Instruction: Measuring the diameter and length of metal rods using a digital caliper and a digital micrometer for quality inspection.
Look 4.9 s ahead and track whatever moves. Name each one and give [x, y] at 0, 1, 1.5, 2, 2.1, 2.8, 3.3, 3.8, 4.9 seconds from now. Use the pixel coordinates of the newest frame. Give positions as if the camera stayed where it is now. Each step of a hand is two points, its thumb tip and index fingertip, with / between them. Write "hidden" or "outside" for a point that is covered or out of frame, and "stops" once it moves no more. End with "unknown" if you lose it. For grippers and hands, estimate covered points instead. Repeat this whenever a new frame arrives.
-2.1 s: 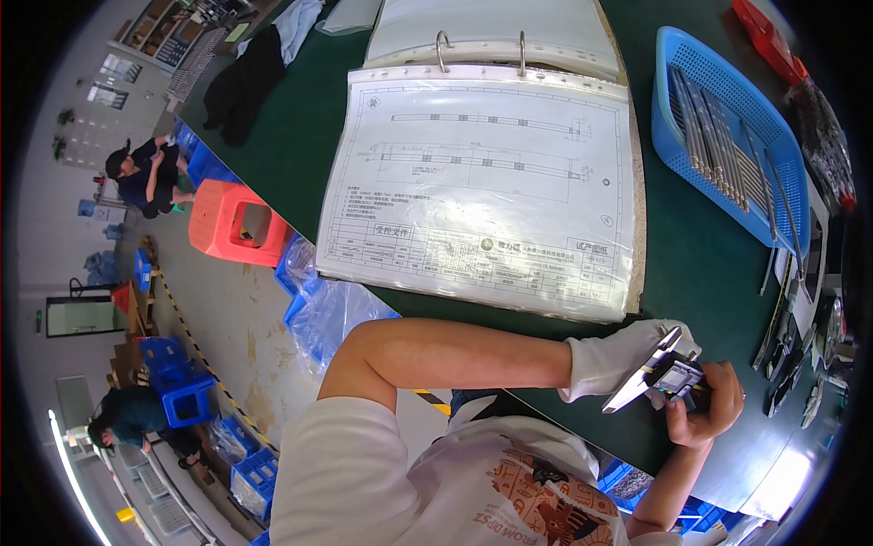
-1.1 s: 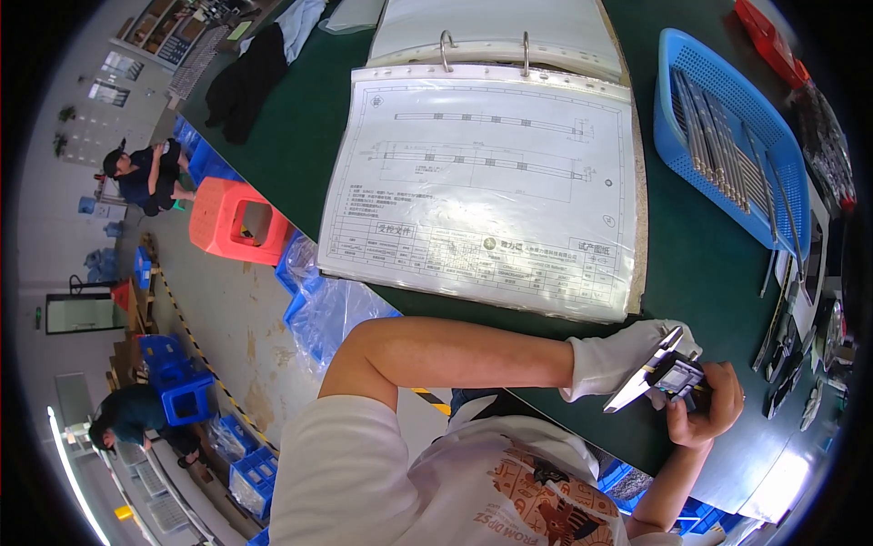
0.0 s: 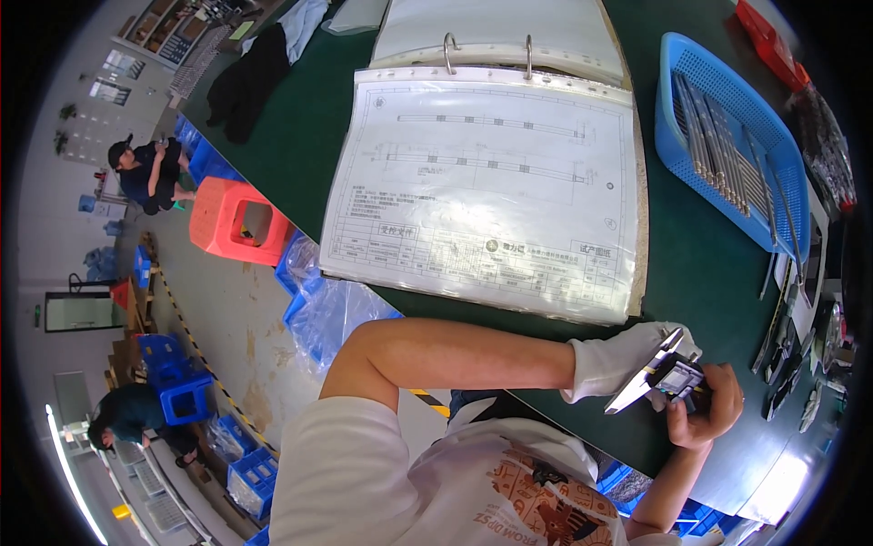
digital caliper: [679, 378] [680, 378] [679, 378] [679, 377] [679, 377] [703, 359] [716, 344] [706, 344] [697, 344]
left hand: [689, 344]/[692, 361] [687, 344]/[691, 360] [686, 346]/[690, 362] [686, 351]/[691, 361] [686, 351]/[692, 361] [686, 331]/[685, 362] [689, 333]/[688, 370] [688, 337]/[684, 368] [685, 348]/[675, 375]
right hand: [671, 397]/[702, 370] [672, 397]/[703, 370] [672, 398]/[701, 370] [672, 397]/[703, 370] [673, 397]/[702, 370] [698, 384]/[725, 360] [706, 373]/[731, 355] [699, 370]/[715, 351] [696, 369]/[706, 350]

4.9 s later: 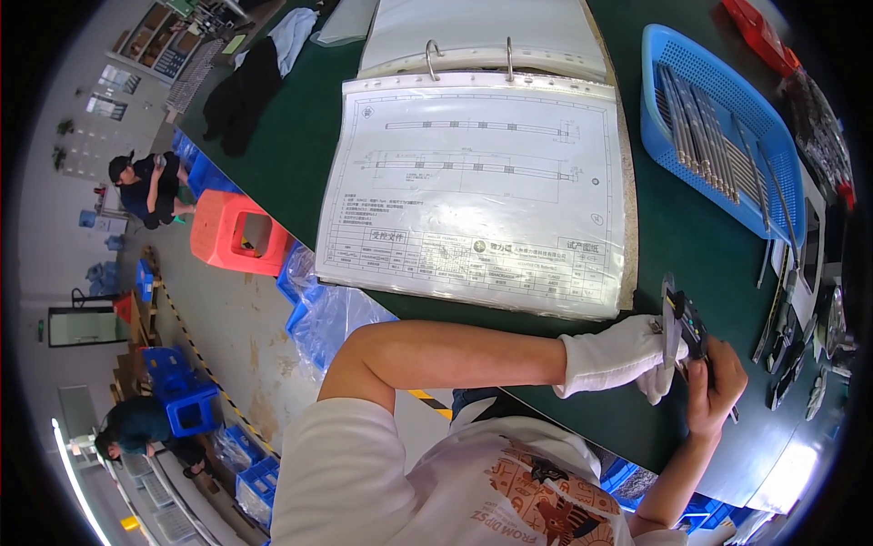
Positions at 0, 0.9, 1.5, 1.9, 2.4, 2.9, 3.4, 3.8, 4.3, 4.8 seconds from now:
digital caliper: [694, 336] [709, 348] [702, 346] [702, 352] [701, 355] [731, 341] [742, 339] [743, 341] [744, 329] [728, 339]
left hand: [681, 340]/[673, 368] [687, 335]/[679, 371] [700, 323]/[681, 366] [696, 330]/[680, 363] [712, 327]/[679, 366] [708, 358]/[678, 387] [707, 361]/[676, 390] [710, 361]/[680, 390] [710, 325]/[677, 378] [691, 280]/[677, 355]
right hand: [694, 361]/[704, 342] [703, 366]/[727, 326] [702, 381]/[727, 321] [700, 382]/[733, 325] [691, 380]/[712, 357] [721, 363]/[734, 353] [730, 361]/[740, 362] [730, 363]/[737, 374] [737, 343]/[739, 357] [724, 365]/[731, 367]

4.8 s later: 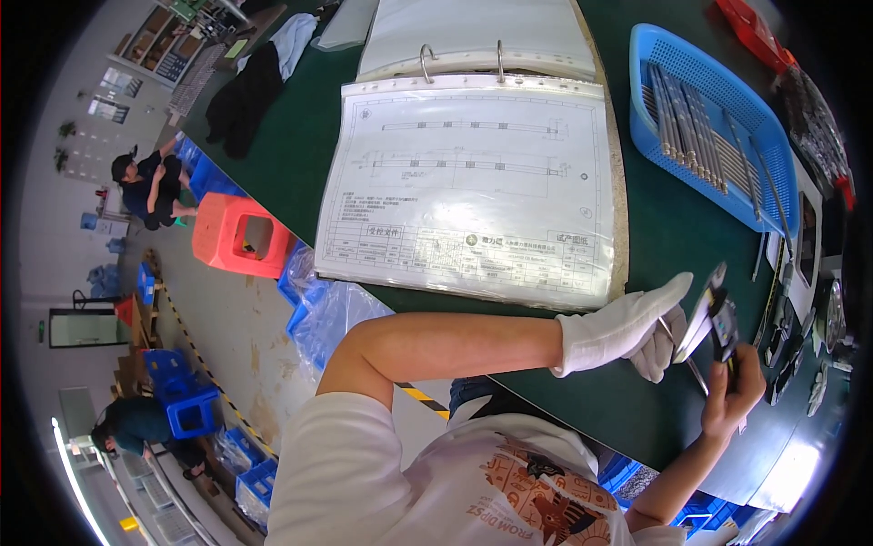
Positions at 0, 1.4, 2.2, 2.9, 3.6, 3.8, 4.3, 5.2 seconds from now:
digital caliper: [724, 332] [678, 353] [782, 403] [797, 355] [793, 339] [793, 344] [792, 355] [789, 381]
metal rod: [683, 355] hidden [668, 348] [666, 346] [673, 346] [682, 349] [693, 356] [655, 341]
left hand: [683, 273]/[672, 348] [665, 267]/[659, 327] [652, 262]/[644, 313] [647, 265]/[645, 311] [656, 275]/[655, 323] [684, 284]/[678, 339] [706, 295]/[693, 353] [646, 260]/[618, 324]
right hand: [720, 357]/[728, 360] [647, 371]/[678, 356] [765, 391]/[763, 392] [786, 342]/[779, 345] [785, 347]/[789, 340] [791, 358]/[799, 345] [799, 351]/[806, 343] [770, 339]/[776, 336]

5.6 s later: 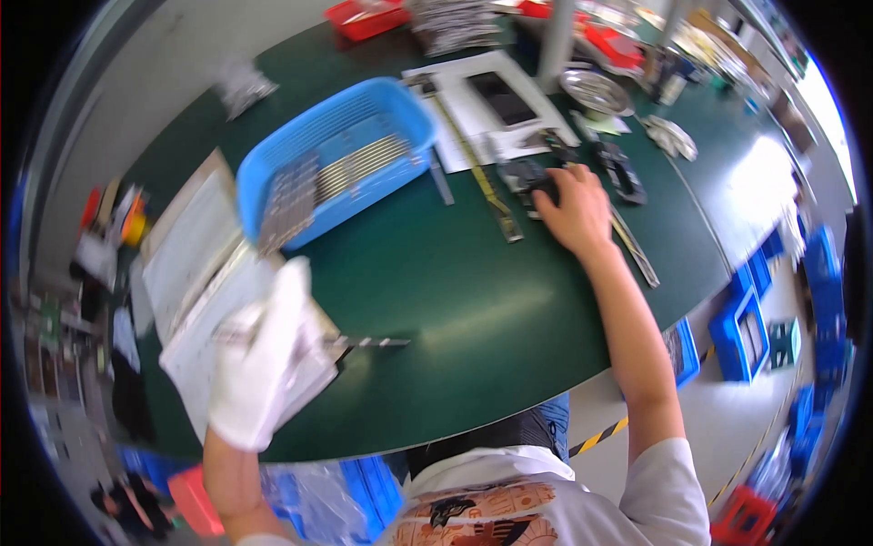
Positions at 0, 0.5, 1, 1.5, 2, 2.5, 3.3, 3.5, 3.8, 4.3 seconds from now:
metal rod: [321, 341] [379, 298] [373, 321] [365, 312] [204, 208] [311, 194] hidden hidden hidden hidden
digital micrometer: [525, 177] [536, 171] [512, 166] [509, 198] [483, 249] [488, 255] [438, 268] [419, 287] [388, 271] [399, 288]
left hand: [289, 269]/[309, 349] [403, 291]/[421, 330] [397, 311]/[392, 339] [411, 302]/[424, 350] [272, 180]/[286, 234] [315, 158]/[309, 162] [412, 281]/[435, 290] [394, 288]/[422, 285] [370, 291]/[396, 279] [367, 314]/[393, 293]
right hand: [543, 194]/[554, 175] [563, 172]/[562, 146] [513, 163]/[534, 157] [553, 164]/[504, 157] [527, 230]/[487, 219] [502, 243]/[462, 234] [468, 259]/[440, 234] [452, 282]/[426, 253] [480, 248]/[479, 222] [486, 255]/[494, 261]

